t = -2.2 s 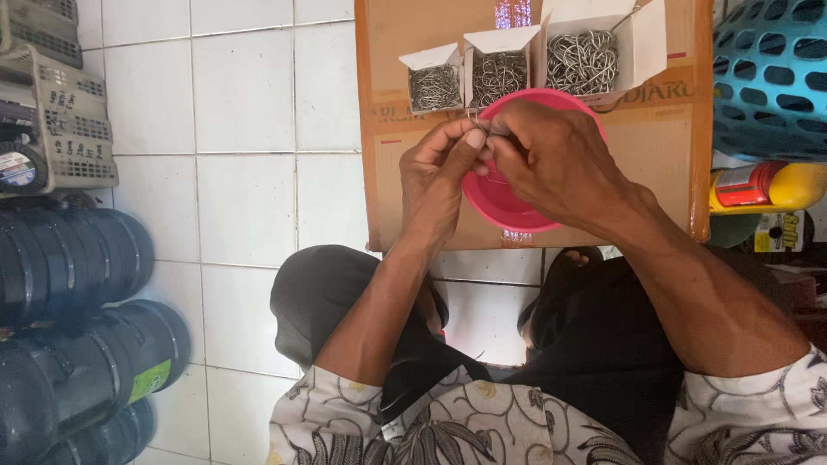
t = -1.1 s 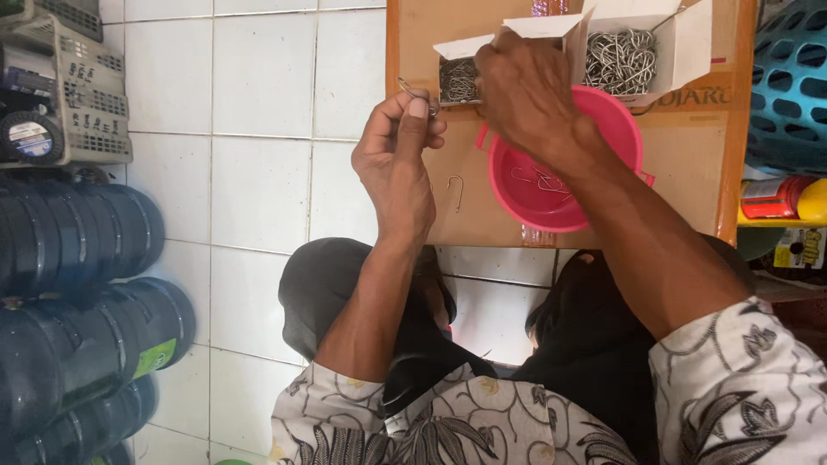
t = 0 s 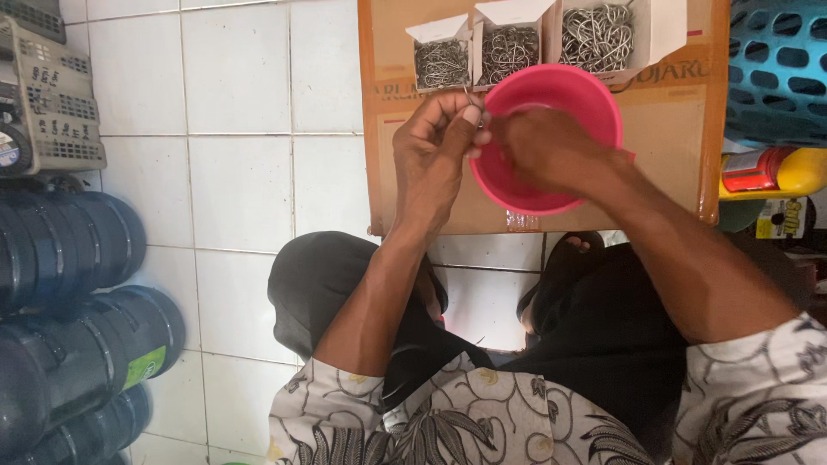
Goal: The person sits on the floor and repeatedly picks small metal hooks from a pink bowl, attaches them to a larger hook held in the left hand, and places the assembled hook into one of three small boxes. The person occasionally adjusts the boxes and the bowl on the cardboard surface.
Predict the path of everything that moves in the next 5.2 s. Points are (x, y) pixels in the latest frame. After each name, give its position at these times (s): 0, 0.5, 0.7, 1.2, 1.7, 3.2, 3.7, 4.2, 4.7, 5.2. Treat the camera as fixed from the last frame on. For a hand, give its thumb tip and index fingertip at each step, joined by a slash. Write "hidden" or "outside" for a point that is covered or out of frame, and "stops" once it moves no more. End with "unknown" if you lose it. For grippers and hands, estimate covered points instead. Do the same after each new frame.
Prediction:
bunch of metal fishing hooks: (474, 103) (492, 109) (482, 104) (496, 101) (496, 103) (400, 74) (423, 75) (424, 76) (428, 79) (434, 82)
left hand: (474, 110)/(481, 108) (493, 116)/(494, 111) (483, 110)/(484, 105) (497, 109)/(501, 98) (499, 114)/(501, 102) (402, 84)/(404, 78) (427, 85)/(429, 82) (424, 89)/(429, 85) (428, 91)/(435, 85) (433, 91)/(438, 87)
right hand: (513, 153)/(503, 150) (500, 120)/(508, 125) (510, 126)/(516, 131) (522, 104)/(529, 116) (516, 108)/(513, 122) (487, 35)/(498, 50) (544, 156)/(536, 143) (559, 159)/(545, 156) (549, 135)/(536, 142) (527, 132)/(521, 132)

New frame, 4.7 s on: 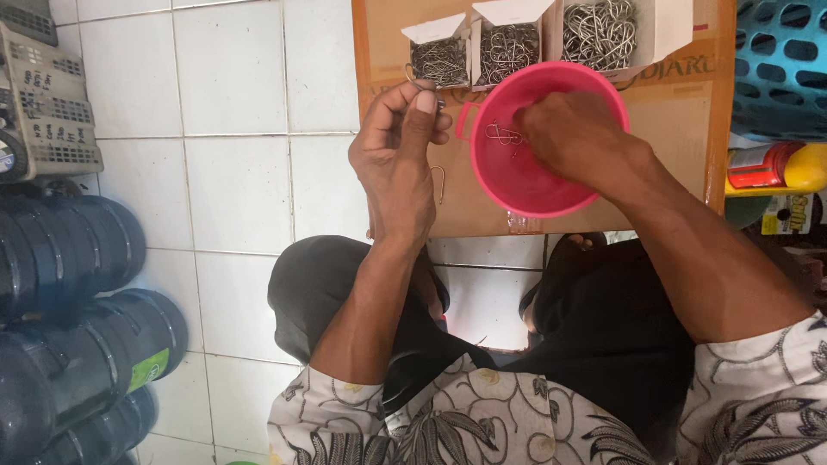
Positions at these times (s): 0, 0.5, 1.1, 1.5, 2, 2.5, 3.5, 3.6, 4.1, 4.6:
bunch of metal fishing hooks: (424, 87) (429, 89) (469, 97) (490, 105) (493, 106) (457, 94) (464, 99) (463, 98) (465, 99) (492, 110)
small metal fishing hook: hidden hidden (522, 111) (504, 112) (508, 113) hidden hidden hidden hidden hidden
left hand: (424, 99)/(431, 92) (429, 99)/(434, 94) (470, 109)/(474, 106) (493, 117)/(498, 110) (496, 118)/(499, 110) (457, 103)/(460, 96) (467, 107)/(471, 99) (467, 107)/(471, 99) (468, 109)/(473, 101) (494, 120)/(497, 113)
right hand: (550, 135)/(536, 143) (527, 133)/(521, 132) (543, 115)/(559, 132) (513, 116)/(520, 127) (518, 113)/(526, 135) (558, 61)/(549, 53) (522, 119)/(528, 129) (518, 118)/(528, 133) (499, 121)/(505, 128) (528, 98)/(524, 89)

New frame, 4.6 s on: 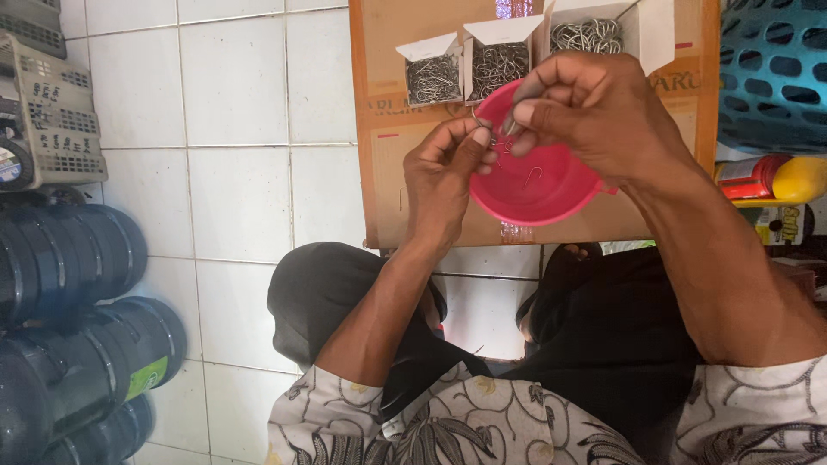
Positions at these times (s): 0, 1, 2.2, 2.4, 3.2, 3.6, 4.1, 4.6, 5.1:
bunch of metal fishing hooks: (482, 123) (477, 118) (387, 97) (393, 96) (428, 105) (475, 120) (488, 121) stops
small metal fishing hook: (512, 127) (490, 124) hidden hidden hidden hidden hidden hidden hidden
left hand: (484, 133)/(487, 126) (478, 130)/(485, 119) (388, 107)/(393, 102) (395, 105)/(399, 100) (429, 112)/(433, 104) (476, 131)/(481, 126) (488, 130)/(493, 125) stops
right hand: (515, 112)/(511, 103) (497, 122)/(490, 138) (457, 75)/(467, 75) (491, 75)/(508, 98) (535, 146)/(544, 152) (541, 120)/(544, 132) (534, 134)/(531, 144) (506, 125)/(509, 129) (505, 131)/(513, 143)

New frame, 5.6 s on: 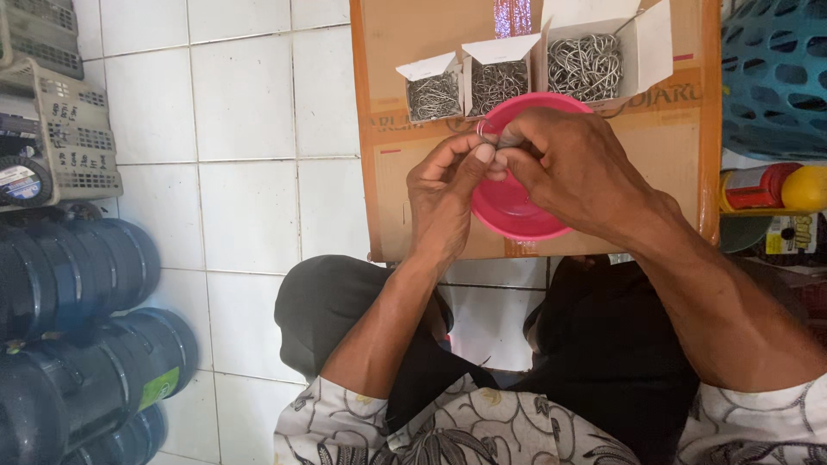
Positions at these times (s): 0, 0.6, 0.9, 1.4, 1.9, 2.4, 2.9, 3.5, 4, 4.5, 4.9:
bunch of metal fishing hooks: (486, 136) (486, 135) (486, 136) (395, 118) (378, 119) (410, 118) (423, 124) (476, 134) (456, 129) (461, 122) (469, 124)
small metal fishing hook: hidden hidden hidden hidden hidden hidden hidden (489, 150) (479, 139) (474, 140) (480, 135)
left hand: (486, 150)/(490, 138) (487, 150)/(491, 142) (486, 148)/(492, 141) (395, 126)/(396, 124) (379, 128)/(386, 126) (412, 130)/(416, 126) (423, 133)/(428, 127) (477, 144)/(479, 136) (454, 139)/(458, 131) (461, 136)/(467, 125) (469, 139)/(474, 127)
right hand: (505, 151)/(512, 159) (508, 147)/(527, 164) (506, 150)/(527, 164) (503, 115)/(513, 127) (459, 80)/(472, 86) (528, 157)/(527, 156) (521, 148)/(534, 148) (498, 151)/(503, 158) (498, 144)/(499, 169) (486, 138)/(480, 149) (488, 134)/(488, 153)

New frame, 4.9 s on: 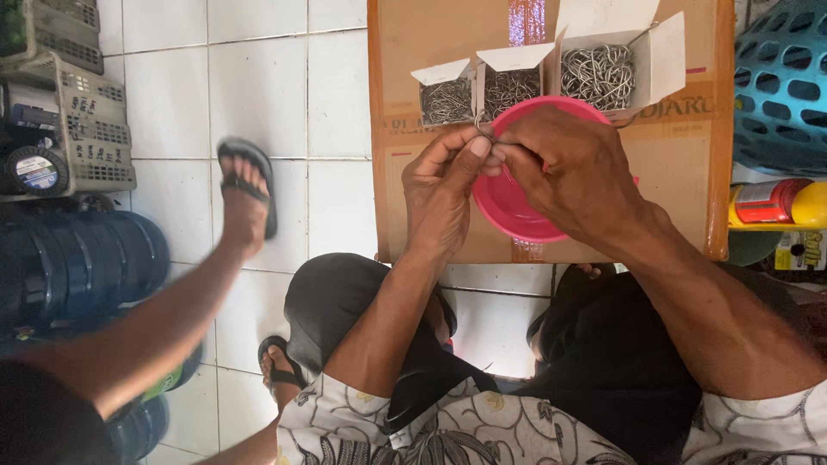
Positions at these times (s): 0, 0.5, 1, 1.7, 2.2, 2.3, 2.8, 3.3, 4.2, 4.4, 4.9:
bunch of metal fishing hooks: (482, 129) (485, 131) (486, 132) (379, 115) (377, 118) (387, 119) (410, 119) (414, 122) (428, 127) (440, 130) (478, 137)
left hand: (482, 145)/(487, 133) (483, 145)/(486, 135) (484, 147)/(485, 135) (379, 127)/(383, 121) (379, 132)/(385, 121) (389, 135)/(392, 126) (411, 135)/(416, 127) (415, 136)/(420, 128) (427, 140)/(431, 131) (438, 141)/(441, 132) (478, 146)/(480, 141)
right hand: (501, 140)/(501, 158) (507, 144)/(501, 163) (510, 148)/(513, 168) (514, 127)/(511, 135) (486, 114)/(500, 120) (503, 165)/(511, 168) (493, 175)/(504, 183) (514, 158)/(527, 169) (510, 159)/(523, 168) (517, 163)/(531, 166) (509, 170)/(525, 173)

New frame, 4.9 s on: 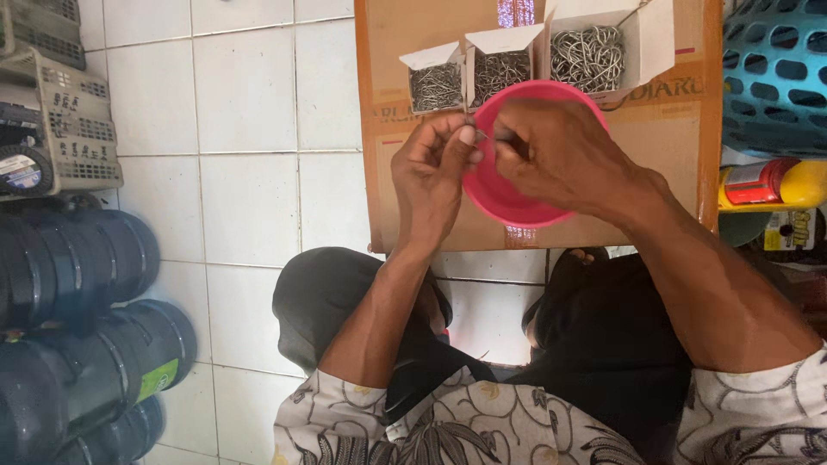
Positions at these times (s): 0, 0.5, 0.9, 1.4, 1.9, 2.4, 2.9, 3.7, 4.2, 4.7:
bunch of metal fishing hooks: (469, 120) (446, 112) (465, 116) (470, 119) (450, 115) (380, 101) (383, 103) (401, 107) (408, 109) (420, 111)
small metal fishing hook: (491, 137) (487, 123) (476, 128) (482, 132) (469, 127) hidden hidden hidden hidden hidden
left hand: (469, 129)/(471, 124) (446, 121)/(447, 113) (468, 131)/(467, 121) (471, 133)/(470, 122) (452, 124)/(451, 115) (383, 114)/(381, 106) (386, 116)/(386, 109) (404, 120)/(407, 112) (411, 122)/(415, 114) (422, 123)/(426, 115)
right hand: (501, 154)/(516, 156) (502, 138)/(496, 130) (485, 142)/(483, 138) (486, 143)/(482, 138) (478, 132)/(469, 132) (508, 108)/(503, 115) (491, 97)/(493, 100) (520, 162)/(530, 168) (508, 161)/(517, 160) (501, 163)/(510, 162)

